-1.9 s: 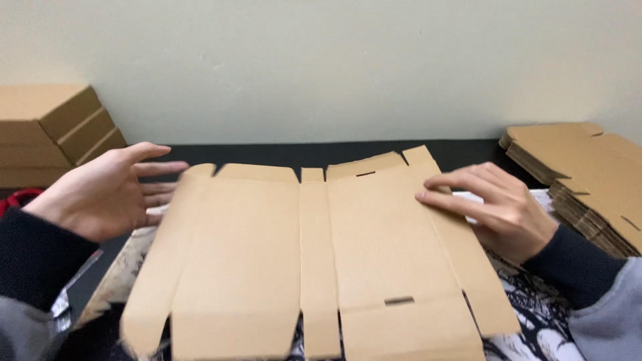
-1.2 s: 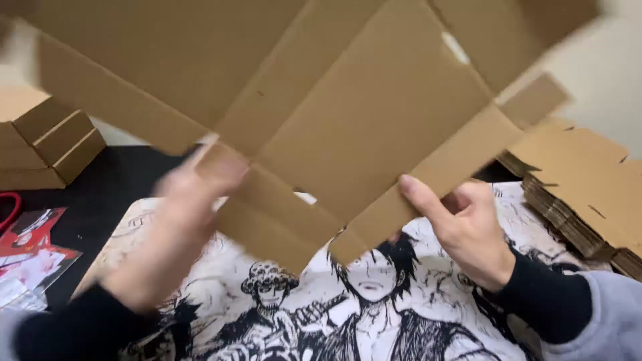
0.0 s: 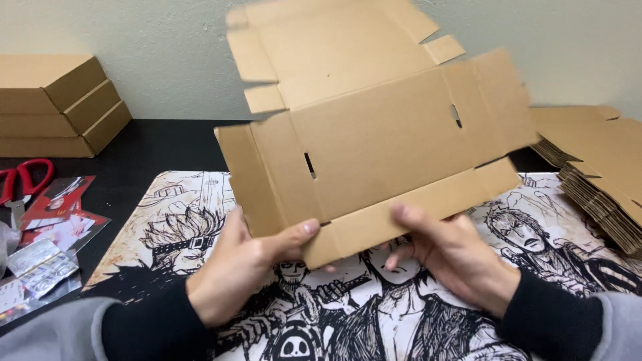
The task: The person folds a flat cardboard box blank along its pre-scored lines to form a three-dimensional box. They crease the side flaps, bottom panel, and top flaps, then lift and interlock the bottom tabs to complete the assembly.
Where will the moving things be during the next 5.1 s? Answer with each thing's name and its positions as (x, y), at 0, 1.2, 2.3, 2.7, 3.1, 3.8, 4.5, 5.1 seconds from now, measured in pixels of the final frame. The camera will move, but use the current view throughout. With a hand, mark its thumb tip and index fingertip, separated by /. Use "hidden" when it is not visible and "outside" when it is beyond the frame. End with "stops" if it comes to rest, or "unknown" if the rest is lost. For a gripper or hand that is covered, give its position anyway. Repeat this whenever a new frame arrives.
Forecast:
flat brown cardboard box blank: (353, 80) (341, 81) (338, 77) (333, 78) (335, 86) (339, 72) stops
left hand: (315, 227)/(296, 201) (290, 206)/(282, 207) (286, 204)/(291, 203) (290, 205)/(294, 189) (293, 209)/(292, 185) (295, 207)/(295, 196) (295, 206)/(290, 206) (296, 208)/(293, 198)
right hand: (397, 211)/(390, 215) (413, 203)/(412, 208) (401, 210)/(401, 206) (416, 192)/(417, 204) (420, 194)/(420, 204) (422, 191)/(425, 204) (419, 199)/(414, 193) (420, 195)/(448, 209)

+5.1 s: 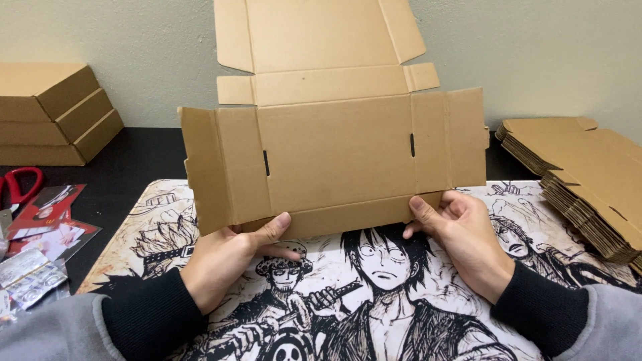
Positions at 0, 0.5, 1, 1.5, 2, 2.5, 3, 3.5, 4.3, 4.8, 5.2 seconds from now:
flat brown cardboard box blank: (330, 85) (325, 81) (319, 94) (308, 67) (319, 74) (316, 72) (317, 70) (322, 87) (334, 96) (335, 98) (328, 90)
left hand: (290, 215)/(286, 205) (286, 213)/(281, 214) (289, 222)/(294, 223) (282, 213)/(300, 256) (286, 213)/(293, 243) (288, 215)/(305, 258) (289, 216)/(303, 258) (291, 220)/(298, 217) (297, 225)/(306, 226) (305, 232)/(312, 246) (301, 227)/(313, 236)
right hand: (411, 201)/(438, 215) (406, 208)/(414, 214) (409, 205)/(417, 213) (409, 190)/(431, 198) (409, 192)/(431, 204) (411, 188)/(411, 193) (414, 187)/(451, 207) (410, 190)/(414, 196) (412, 195)/(409, 197) (399, 204)/(395, 210) (409, 197)/(417, 197)

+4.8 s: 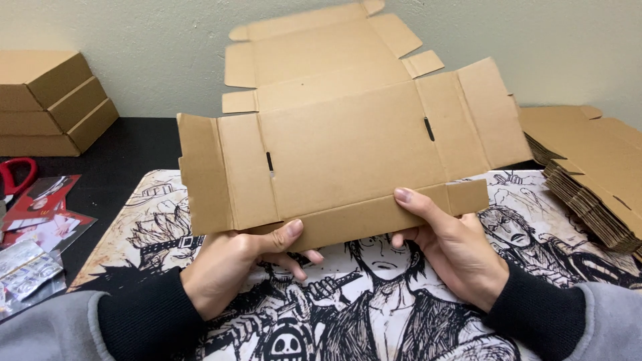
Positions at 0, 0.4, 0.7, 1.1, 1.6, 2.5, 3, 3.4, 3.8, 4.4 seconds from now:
flat brown cardboard box blank: (333, 86) (325, 77) (319, 95) (340, 77) (350, 82) (385, 69) (342, 47) (281, 117) (260, 106) (241, 116)
left hand: (302, 224)/(310, 237) (298, 218)/(311, 228) (300, 216)/(311, 230) (324, 213)/(344, 226) (338, 216)/(351, 221) (317, 204)/(334, 221) (320, 219)/(311, 183) (301, 199)/(310, 192) (287, 182)/(290, 194) (287, 188)/(300, 202)
right hand: (398, 195)/(394, 201) (408, 188)/(416, 188) (400, 193)/(408, 192) (393, 196)/(395, 197) (385, 202)/(384, 216) (382, 200)/(381, 227) (386, 194)/(385, 192) (403, 179)/(390, 167) (387, 191)/(377, 179) (394, 190)/(392, 194)

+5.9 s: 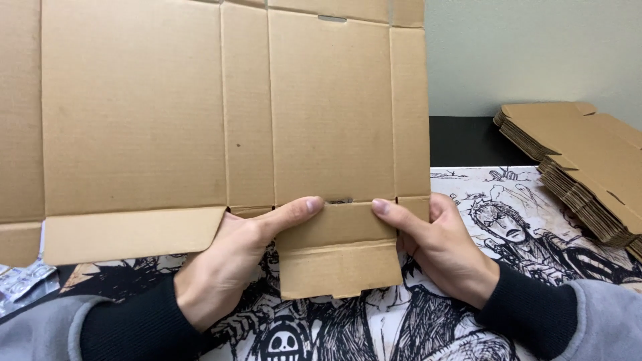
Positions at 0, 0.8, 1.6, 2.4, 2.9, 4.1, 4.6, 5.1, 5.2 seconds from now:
flat brown cardboard box blank: (248, 105) (229, 104) (226, 106) (328, 42) (345, 92) (357, 85) (382, 101) (386, 93) (387, 89)
left hand: (319, 200)/(327, 194) (315, 193)/(311, 175) (316, 189)/(313, 166) (273, 180)/(250, 182) (305, 214)/(302, 206) (299, 197)/(301, 184) (320, 216)/(319, 201) (321, 213)/(321, 208) (322, 215)/(321, 210)
right hand: (378, 206)/(368, 194) (369, 218)/(360, 213) (363, 232)/(352, 228) (410, 180)/(409, 178) (455, 139)/(447, 143) (425, 173)/(413, 204) (419, 172)/(427, 205) (408, 176)/(396, 204) (411, 171)/(401, 202)

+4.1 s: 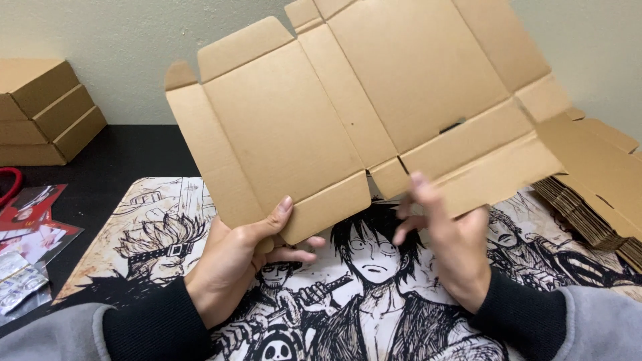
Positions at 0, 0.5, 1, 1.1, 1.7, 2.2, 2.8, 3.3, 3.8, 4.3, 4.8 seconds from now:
flat brown cardboard box blank: (347, 93) (372, 108) (376, 101) (377, 96) (376, 99) (372, 90) (397, 82) (366, 83) (374, 69) (360, 94) (349, 90)
left hand: (292, 203)/(295, 189) (313, 221)/(313, 206) (314, 218)/(315, 213) (315, 219)/(315, 215) (327, 239)/(333, 234) (337, 243)/(345, 284) (340, 251)/(349, 275) (335, 240)/(337, 235) (297, 206)/(295, 198) (295, 218)/(297, 215) (273, 203)/(270, 197)
right hand: (415, 178)/(405, 208) (410, 177)/(418, 209) (399, 181)/(388, 208) (402, 176)/(393, 206) (397, 187)/(403, 187) (385, 191)/(380, 202) (377, 205)/(372, 190) (370, 220)/(361, 209) (411, 189)/(406, 165) (421, 176)/(411, 161) (399, 197)/(396, 170)

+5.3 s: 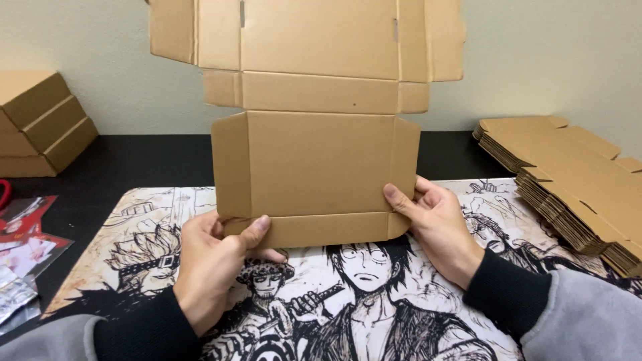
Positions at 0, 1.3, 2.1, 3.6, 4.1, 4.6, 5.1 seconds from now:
flat brown cardboard box blank: (321, 94) (302, 75) (293, 97) (277, 75) (286, 94) (283, 121) (290, 120)
left hand: (270, 218)/(266, 210) (278, 224)/(276, 209) (310, 249)/(305, 219) (306, 234)/(286, 201) (326, 244)/(320, 211) (333, 258)/(332, 254) (313, 231)/(308, 203)
right hand: (392, 190)/(381, 173) (395, 193)/(401, 200) (408, 178)/(396, 178) (345, 340)/(321, 326) (374, 215)/(362, 204) (386, 204)/(372, 195) (383, 208)/(370, 199)

